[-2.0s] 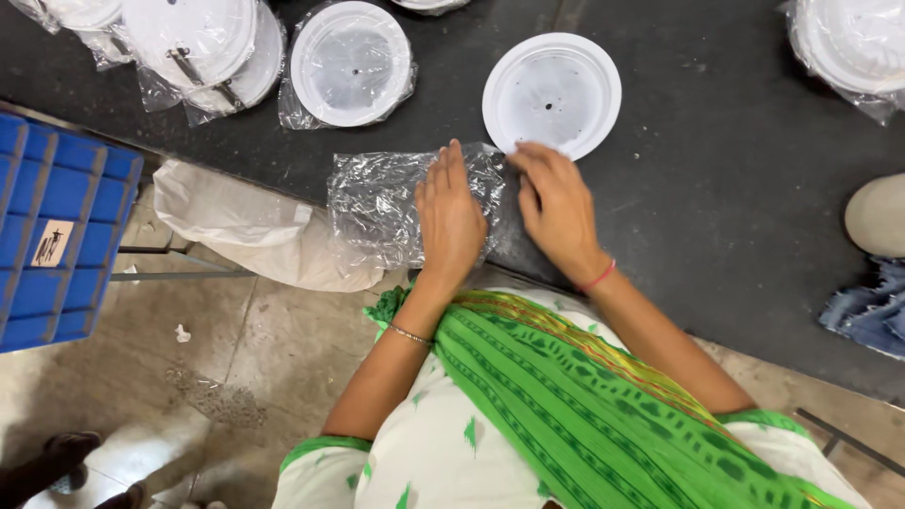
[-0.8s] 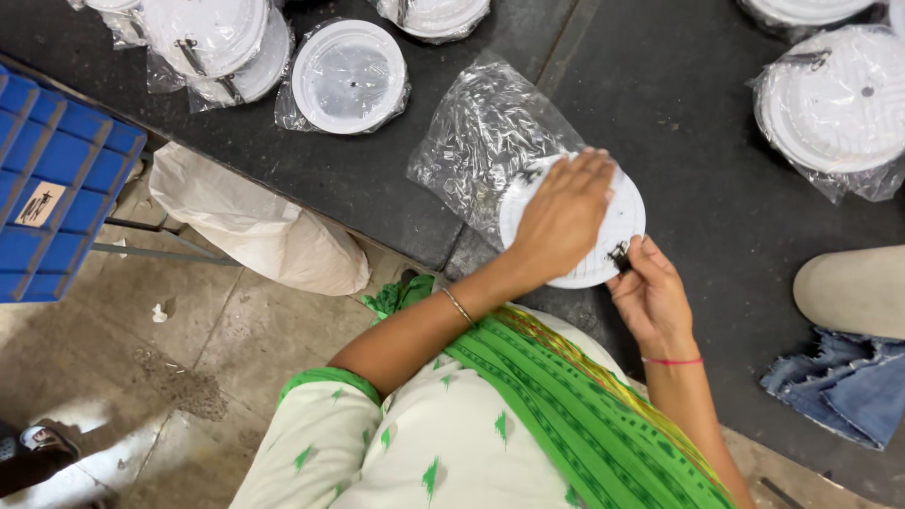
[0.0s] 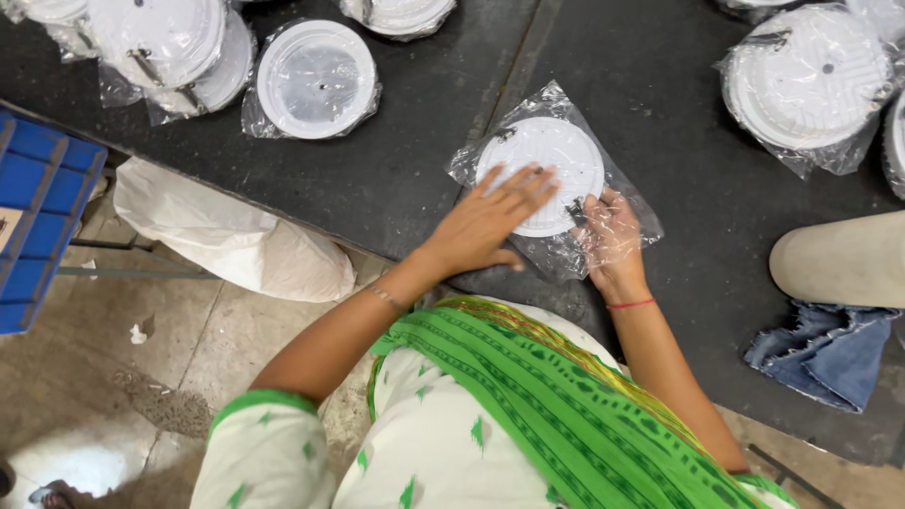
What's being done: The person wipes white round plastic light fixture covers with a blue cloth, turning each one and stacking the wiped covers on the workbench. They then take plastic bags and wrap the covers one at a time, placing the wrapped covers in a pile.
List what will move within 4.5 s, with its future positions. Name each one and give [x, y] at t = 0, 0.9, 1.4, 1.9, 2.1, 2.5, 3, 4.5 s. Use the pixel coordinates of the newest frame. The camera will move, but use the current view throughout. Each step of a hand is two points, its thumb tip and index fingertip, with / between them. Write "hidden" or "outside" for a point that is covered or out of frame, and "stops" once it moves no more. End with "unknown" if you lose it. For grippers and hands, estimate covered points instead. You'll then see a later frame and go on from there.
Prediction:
white round fixture cover: [540, 175] [540, 221] [542, 258] [546, 272] [545, 274] [564, 287] [562, 287] [544, 267]
clear plastic bag: [552, 184] [568, 185] [551, 223] [548, 237] [550, 242] [572, 263] [571, 266] [542, 263]
left hand: [520, 276]/[562, 183] [542, 162]/[552, 166] [549, 177]/[560, 178] [559, 201]/[549, 195] [559, 215]/[546, 208] [559, 248]/[580, 220] [578, 237]/[576, 216] [379, 138]/[358, 97]
right hand: [590, 202]/[592, 190] [620, 201]/[606, 191] [592, 237]/[575, 208] [577, 244]/[563, 220] [571, 244]/[561, 219] [575, 248]/[572, 222] [577, 243]/[568, 222] [576, 233]/[572, 205]

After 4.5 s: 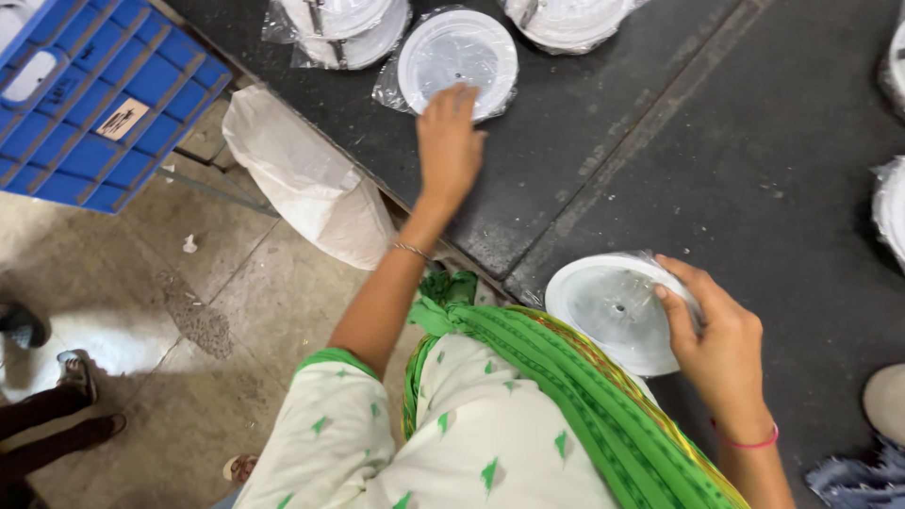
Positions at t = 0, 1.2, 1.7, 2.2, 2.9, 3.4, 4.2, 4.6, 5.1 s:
white round fixture cover: [622, 312] [625, 217] [720, 213] outside outside stops
clear plastic bag: [622, 308] [632, 212] [722, 204] outside outside stops
bagged white cover with metal clips: [568, 20] [568, 20] [568, 20] [568, 20] [568, 20] outside outside outside outside
left hand: [487, 138]/[484, 95] [585, 198]/[567, 161] [661, 208]/[648, 175] outside [721, 32]/outside outside outside outside [614, 19]/outside
right hand: [661, 289]/[665, 261] [664, 261]/[707, 239] [750, 260]/[791, 235] outside [860, 275]/[883, 267] [713, 251]/[711, 239] [695, 260]/[692, 249] stops

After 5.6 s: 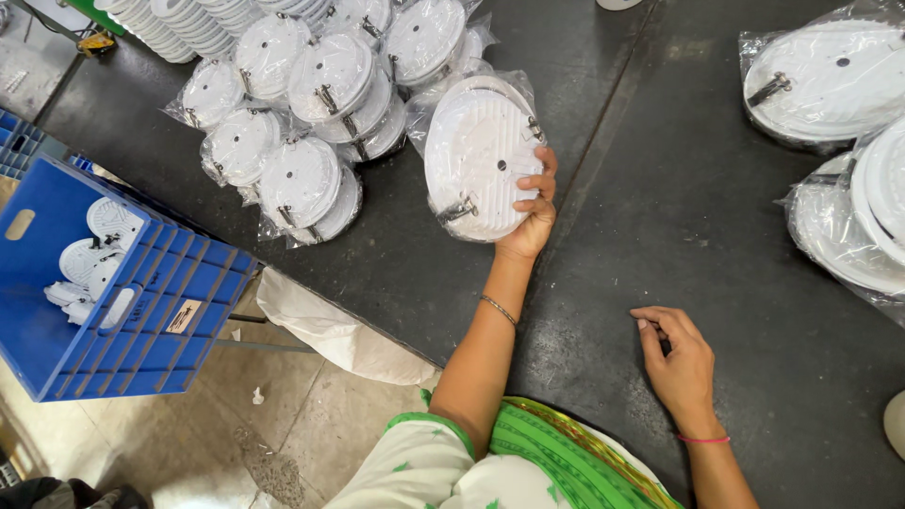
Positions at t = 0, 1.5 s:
bagged white cover with metal clips: [482, 157] [647, 100]
left hand: [496, 167]/[534, 141] [578, 121]/[604, 105]

